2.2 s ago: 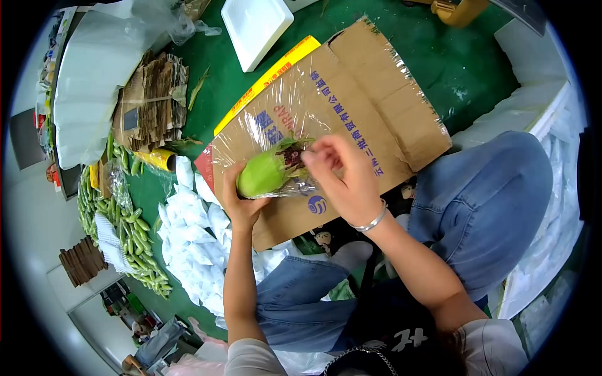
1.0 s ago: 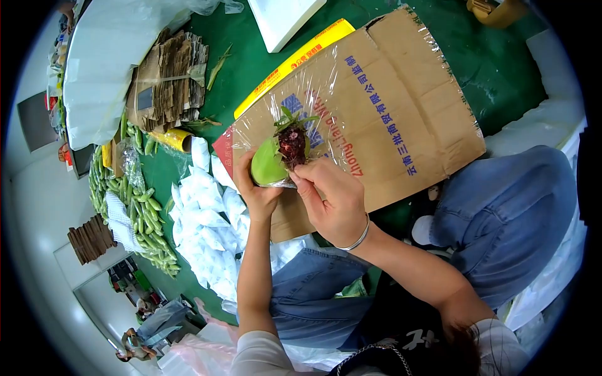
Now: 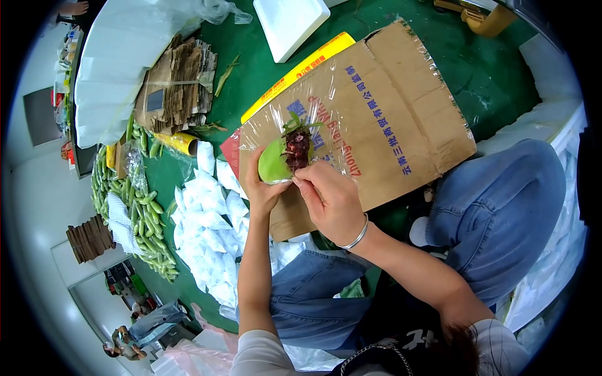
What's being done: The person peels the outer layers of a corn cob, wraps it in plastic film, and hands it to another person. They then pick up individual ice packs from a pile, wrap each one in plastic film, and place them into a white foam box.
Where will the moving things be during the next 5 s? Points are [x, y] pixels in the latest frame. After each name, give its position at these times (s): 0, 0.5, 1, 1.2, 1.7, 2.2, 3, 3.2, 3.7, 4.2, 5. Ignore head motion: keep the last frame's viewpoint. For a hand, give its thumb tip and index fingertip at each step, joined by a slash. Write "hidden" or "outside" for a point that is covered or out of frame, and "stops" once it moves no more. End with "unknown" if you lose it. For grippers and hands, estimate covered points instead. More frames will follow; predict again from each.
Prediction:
green corn cob: [282, 158] [283, 156] [283, 158] [283, 158] [283, 156] [284, 156] [288, 155] [290, 152] [314, 153] [308, 147] [331, 176]
left hand: [294, 177]/[265, 146] [293, 175]/[266, 146] [294, 177]/[266, 147] [294, 176]/[267, 147] [291, 177]/[265, 146] [294, 175]/[266, 146] [294, 174]/[268, 146] [295, 172]/[270, 148] [311, 172]/[288, 149] [306, 173]/[283, 149] [323, 197]/[300, 173]
right hand: [303, 184]/[303, 179] [306, 165]/[314, 154] [303, 188]/[300, 182] [301, 187]/[299, 178] [326, 150]/[335, 141] [306, 151]/[314, 135] [321, 174]/[336, 128] [331, 176]/[333, 151] [339, 159]/[357, 142] [378, 95]/[386, 91] [349, 186]/[351, 156]

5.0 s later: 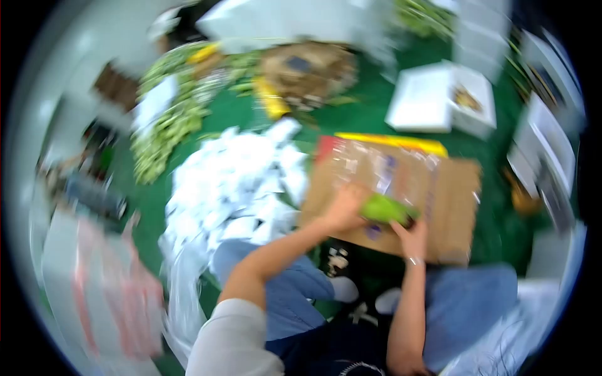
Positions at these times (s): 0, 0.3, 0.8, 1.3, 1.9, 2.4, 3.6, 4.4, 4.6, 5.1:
green corn cob: [386, 210] [364, 243] [330, 313] [345, 268] [375, 281] [405, 274] [396, 273] [377, 292] [372, 299] [372, 304]
left hand: [369, 219]/[373, 193] [348, 248]/[357, 218] [352, 333]/[355, 273] [359, 285]/[368, 241] [378, 322]/[412, 271] [382, 308]/[420, 269] [374, 291]/[397, 244] [372, 309]/[393, 268] [377, 312]/[400, 264] [363, 323]/[399, 271]
right hand: [392, 222]/[404, 209] [372, 263]/[382, 241] [325, 333]/[323, 297] [363, 315]/[382, 289] [381, 335]/[378, 340] [410, 327]/[408, 329] [431, 279]/[439, 277] [434, 278]/[436, 267] [442, 270]/[443, 261] [438, 292]/[441, 282]

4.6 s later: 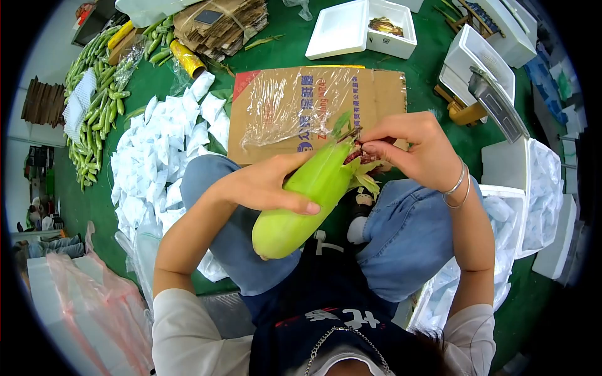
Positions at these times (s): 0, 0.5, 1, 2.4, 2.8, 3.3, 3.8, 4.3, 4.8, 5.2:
green corn cob: [306, 199] [305, 203] [303, 208] [316, 177] [310, 191] [287, 174] [286, 154] [294, 89] [282, 120] [303, 112]
clear plastic film: [290, 108] [290, 108] [290, 108] [290, 108] [290, 108] [290, 108] [290, 108] [290, 108] [275, 93] [297, 88]
left hand: [315, 213]/[328, 162] [305, 229]/[329, 168] [301, 230]/[330, 178] [310, 211]/[323, 159] [314, 211]/[325, 154] [274, 207]/[294, 158] [273, 178]/[290, 133] [244, 116]/[225, 106] [238, 117]/[234, 126] [297, 113]/[288, 96]
right hand: [372, 150]/[369, 140] [374, 172]/[372, 158] [375, 180]/[367, 162] [475, 94]/[476, 88] [323, 162]/[338, 112] [329, 138]/[322, 121] [325, 161]/[328, 134] [307, 115]/[314, 84] [300, 135]/[299, 110] [311, 130]/[312, 103]

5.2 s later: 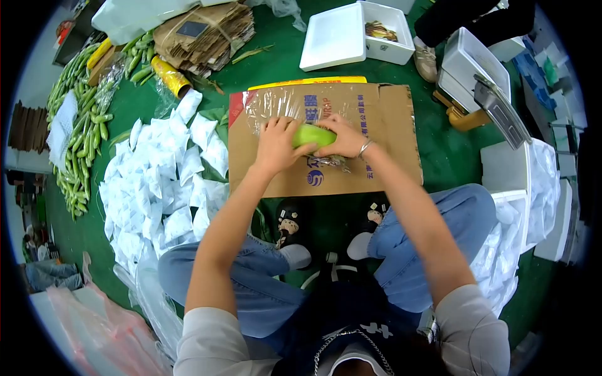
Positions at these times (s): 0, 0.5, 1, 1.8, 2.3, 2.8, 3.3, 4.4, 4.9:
green corn cob: [313, 137] [317, 135] [329, 203] [343, 162] [324, 272] [375, 258] [505, 269] [543, 60] [524, 49]
clear plastic film: [306, 111] [308, 109] [313, 135] [318, 113] [314, 117] [320, 111] stops
left hand: [308, 139]/[296, 120] [302, 157]/[290, 119] [316, 212]/[312, 178] [336, 173]/[328, 155] [320, 270]/[306, 263] [355, 259]/[370, 247] [474, 262]/[505, 173] [415, 115]/[411, 114] [389, 115]/[385, 114]
right hand: [322, 156]/[321, 125] [345, 162]/[345, 155] [348, 177]/[351, 174] [312, 140]/[308, 132] [323, 179]/[327, 173] [352, 178]/[335, 179] [399, 198]/[360, 218] [505, 54]/[497, 55] [494, 50]/[487, 52]

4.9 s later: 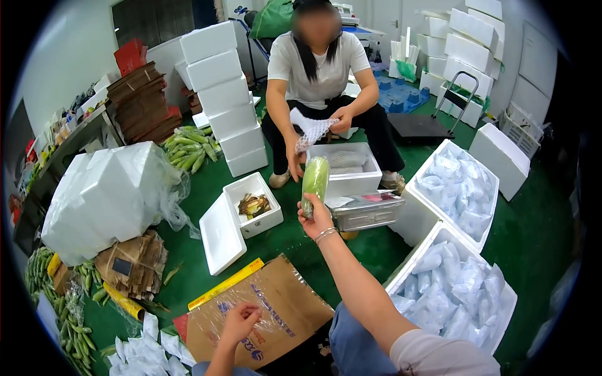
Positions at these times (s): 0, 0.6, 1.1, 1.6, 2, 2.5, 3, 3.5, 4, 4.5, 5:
white ice pack: hidden hidden hidden outside outside outside outside outside [217, 314] [232, 324] [235, 320]
clear plastic film: [240, 301] [240, 301] [240, 301] [240, 301] [240, 301] [240, 301] [240, 301] [240, 301] [234, 322] [234, 300] [241, 303]
left hand: [259, 312]/[259, 309] [263, 322]/[259, 316] outside outside outside outside outside outside/[186, 364] [221, 349]/[218, 351] [236, 339]/[227, 316] [233, 335]/[228, 314]
right hand: [306, 194]/[305, 197] [323, 182]/[311, 186] [258, 265]/[256, 264] [269, 349]/[269, 348] [289, 363]/[287, 363] [285, 364]/[284, 360] [282, 364]/[280, 359] outside/[189, 356] [238, 326]/[222, 298] [241, 330]/[226, 309] [269, 310]/[269, 307]

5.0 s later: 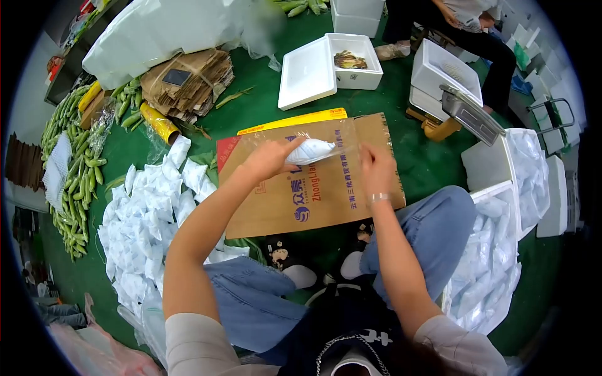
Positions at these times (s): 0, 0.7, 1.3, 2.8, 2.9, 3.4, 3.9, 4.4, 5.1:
white ice pack: [309, 150] [301, 211] [310, 192] [360, 247] [375, 261] [480, 268] hidden hidden hidden
clear plastic film: [315, 139] [302, 159] [297, 146] [304, 163] stops
left hand: [295, 169]/[304, 139] [300, 185]/[292, 173] [322, 169]/[314, 170] [351, 207]/[363, 209] [383, 228]/[389, 241] [451, 298]/[458, 275] [208, 254]/[197, 251] [151, 227]/[153, 226] [215, 250]/[214, 243]
right hand: [364, 149]/[364, 146] [326, 229]/[318, 192] [299, 160]/[296, 167] [352, 299]/[383, 255] [370, 288]/[398, 260] [502, 240]/[497, 242] [481, 182]/[479, 176] [321, 207]/[308, 192] [310, 216]/[306, 210]

